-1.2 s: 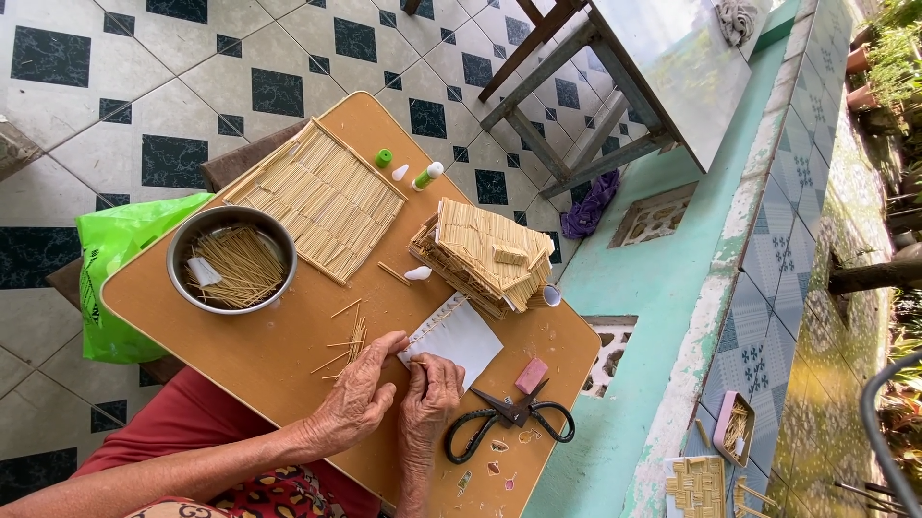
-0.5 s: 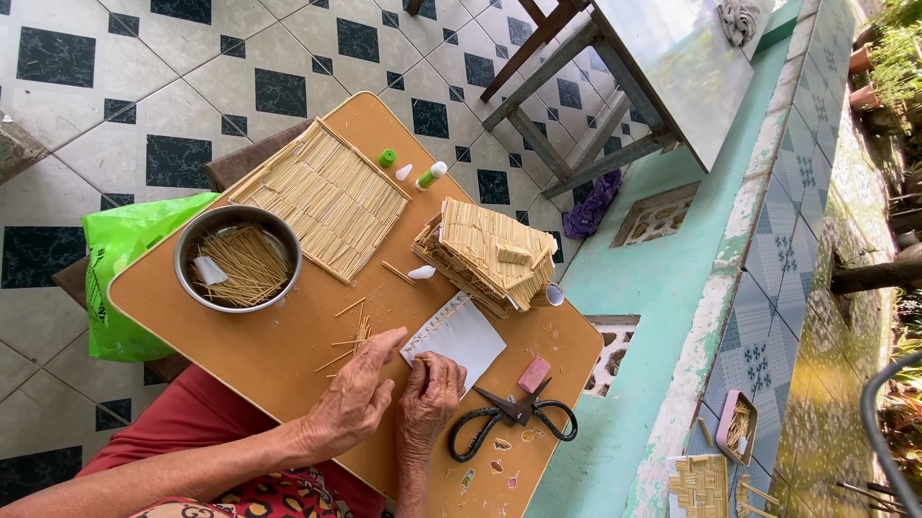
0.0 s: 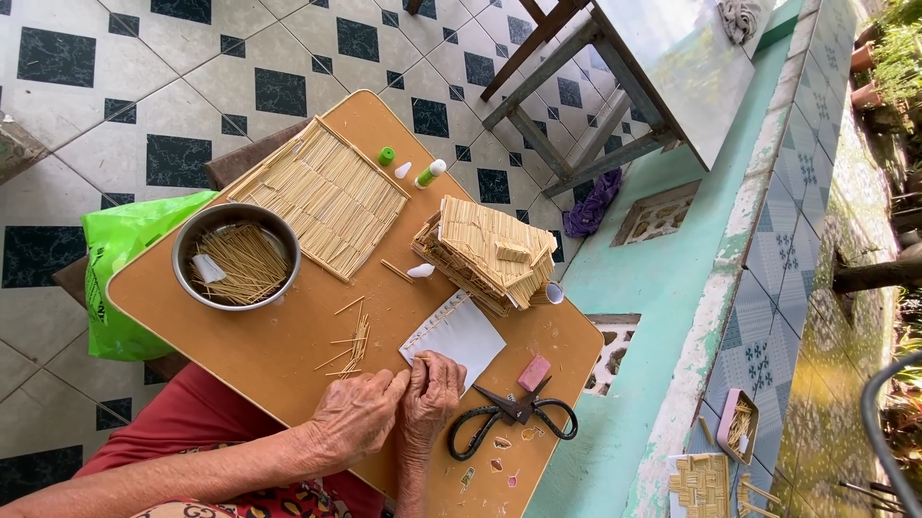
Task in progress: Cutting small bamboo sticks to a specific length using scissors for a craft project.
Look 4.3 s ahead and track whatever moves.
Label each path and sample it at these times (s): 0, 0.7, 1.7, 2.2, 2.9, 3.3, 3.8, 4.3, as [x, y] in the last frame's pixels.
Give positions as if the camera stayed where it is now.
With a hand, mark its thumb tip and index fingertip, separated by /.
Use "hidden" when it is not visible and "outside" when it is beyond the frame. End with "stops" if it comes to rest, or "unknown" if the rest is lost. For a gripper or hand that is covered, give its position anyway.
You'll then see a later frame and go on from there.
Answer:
left hand: [389, 407]/[403, 370] [379, 406]/[403, 357] [404, 380]/[420, 347] [423, 361]/[419, 360] [424, 360]/[422, 355] [417, 363]/[418, 365] stops
right hand: [420, 358]/[419, 356] [418, 356]/[418, 353] [419, 358]/[421, 355] [420, 360]/[421, 357] [426, 360]/[423, 362] [427, 359]/[420, 358] [429, 362]/[428, 364] [435, 369]/[438, 367]

